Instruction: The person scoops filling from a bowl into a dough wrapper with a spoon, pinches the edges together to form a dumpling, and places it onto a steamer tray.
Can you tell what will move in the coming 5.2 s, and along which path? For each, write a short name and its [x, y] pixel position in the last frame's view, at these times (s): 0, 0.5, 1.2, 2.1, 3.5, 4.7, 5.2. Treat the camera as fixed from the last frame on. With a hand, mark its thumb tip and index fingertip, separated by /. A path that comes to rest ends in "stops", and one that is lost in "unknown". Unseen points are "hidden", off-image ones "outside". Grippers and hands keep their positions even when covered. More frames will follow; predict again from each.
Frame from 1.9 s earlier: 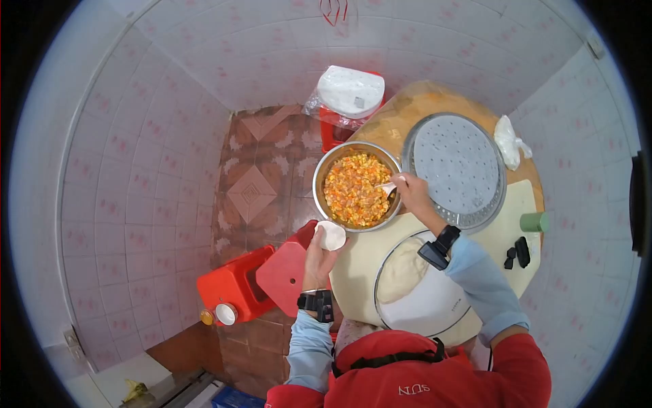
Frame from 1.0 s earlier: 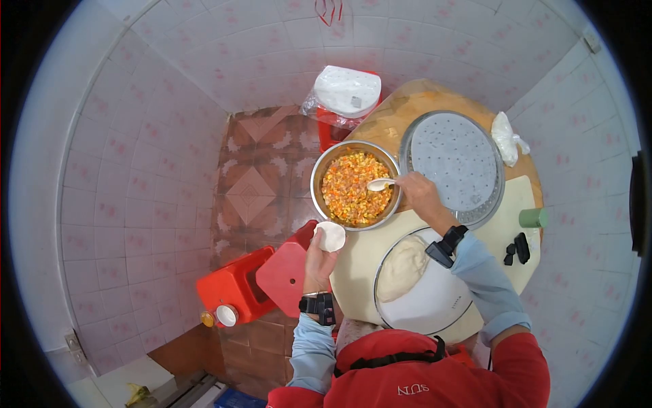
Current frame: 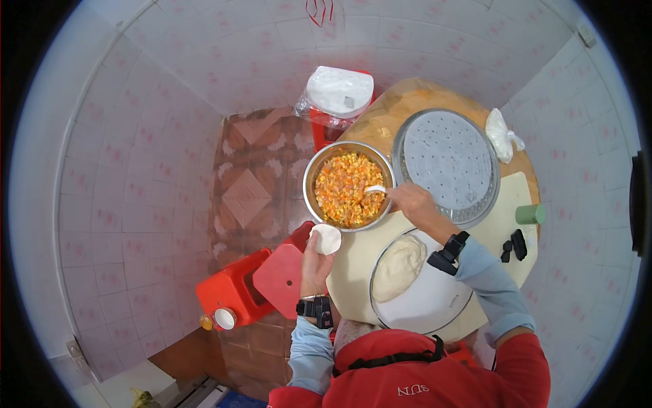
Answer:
white spoon: [376, 190] [372, 210] [375, 200] [374, 196] [376, 191] [386, 192] [383, 198]
dough wrapper: [325, 239] [326, 239] [326, 239] [325, 241] [355, 217] [354, 230] [374, 238]
left hand: [313, 232]/[322, 225] [315, 233]/[323, 226] [314, 232]/[323, 225] [313, 234]/[323, 227] [340, 207]/[350, 197] [341, 221]/[349, 209] [361, 228]/[370, 217]
right hand: [398, 202]/[391, 194] [389, 228]/[381, 221] [397, 218]/[386, 209] [391, 203]/[386, 199] [396, 181]/[391, 184] [407, 188]/[404, 185] [404, 224]/[403, 218]

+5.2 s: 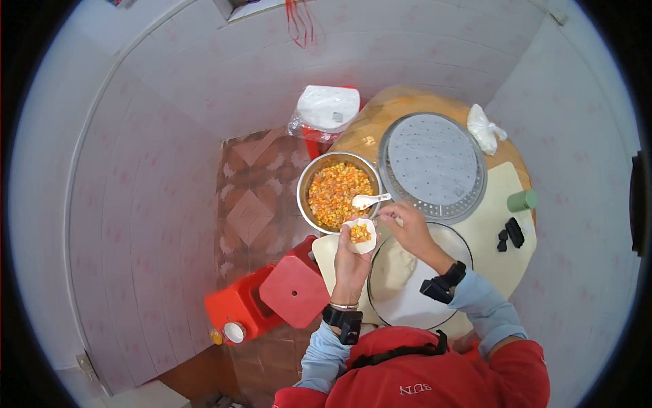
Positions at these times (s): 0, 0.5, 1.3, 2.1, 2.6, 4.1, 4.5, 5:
white spoon: [369, 200] [369, 200] [369, 200] [369, 200] [368, 198] [365, 223] [358, 197] [357, 218]
dough wrapper: [361, 235] [399, 251] [407, 261] [405, 260] [355, 251] [347, 239] [342, 243] [341, 241]
left hand: [347, 227]/[356, 216] [389, 242]/[397, 232] [404, 254]/[406, 245] [399, 254]/[404, 248] [346, 247]/[352, 239] [341, 235]/[345, 226] [330, 240]/[336, 234] [330, 239]/[336, 232]
right hand: [385, 219]/[385, 213] [408, 239]/[408, 237] [416, 253]/[415, 249] [413, 247]/[415, 244] [381, 193]/[388, 190] [379, 213]/[374, 216] [376, 199]/[373, 195] [376, 214]/[372, 211]

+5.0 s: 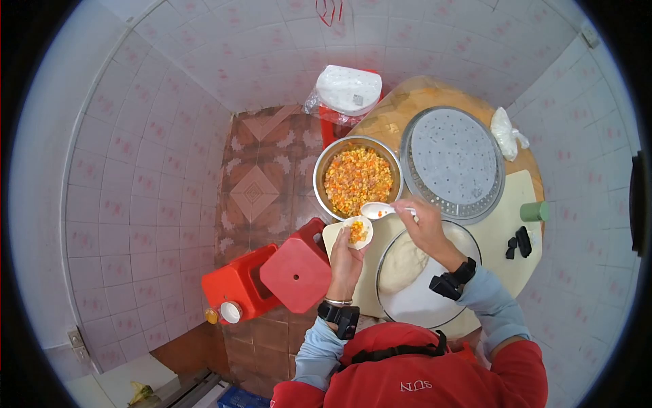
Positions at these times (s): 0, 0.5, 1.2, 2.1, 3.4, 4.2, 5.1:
white spoon: [382, 210] [369, 221] [383, 206] [377, 208] [383, 213] stops
dough wrapper: [358, 232] [360, 234] [359, 233] [362, 239] [412, 262] [417, 262] [419, 261]
left hand: [346, 228]/[353, 221] [351, 230]/[356, 222] [350, 228]/[355, 220] [351, 234]/[355, 226] [405, 255]/[411, 245] [415, 252]/[417, 249] [414, 252]/[414, 246]
right hand: [402, 209]/[398, 204] [385, 231]/[381, 225] [402, 202]/[393, 203] [385, 232]/[381, 218] [421, 248]/[418, 247] [424, 250]/[424, 246] [427, 250]/[428, 248]

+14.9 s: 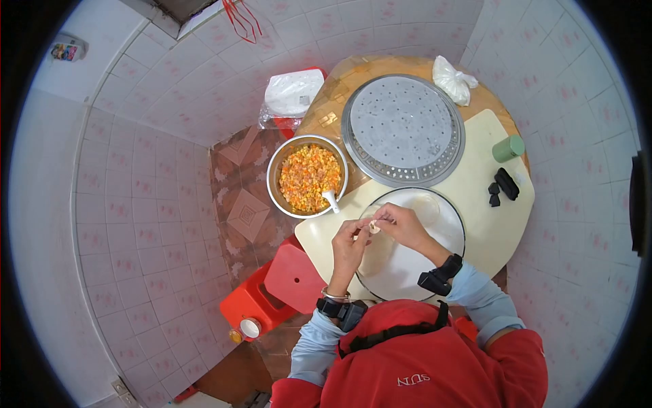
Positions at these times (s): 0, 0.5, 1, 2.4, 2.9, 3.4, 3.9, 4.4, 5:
dough wrapper: [373, 227] [373, 230] [374, 232] [370, 232] [362, 234] [355, 241] [349, 241] [351, 238] [353, 237]
left hand: [367, 227]/[368, 221] [368, 229]/[368, 224] [367, 230]/[367, 227] [351, 216]/[371, 209] [350, 224]/[363, 208] [339, 229]/[358, 216] [334, 232]/[342, 216] [340, 234]/[344, 214] [332, 233]/[349, 212]
right hand: [379, 221]/[379, 216] [382, 234]/[374, 222] [379, 235]/[372, 225] [375, 237]/[372, 230] [372, 242]/[371, 235] [369, 248]/[367, 241] [359, 253]/[360, 241] [359, 246]/[360, 238] [364, 246]/[364, 236]

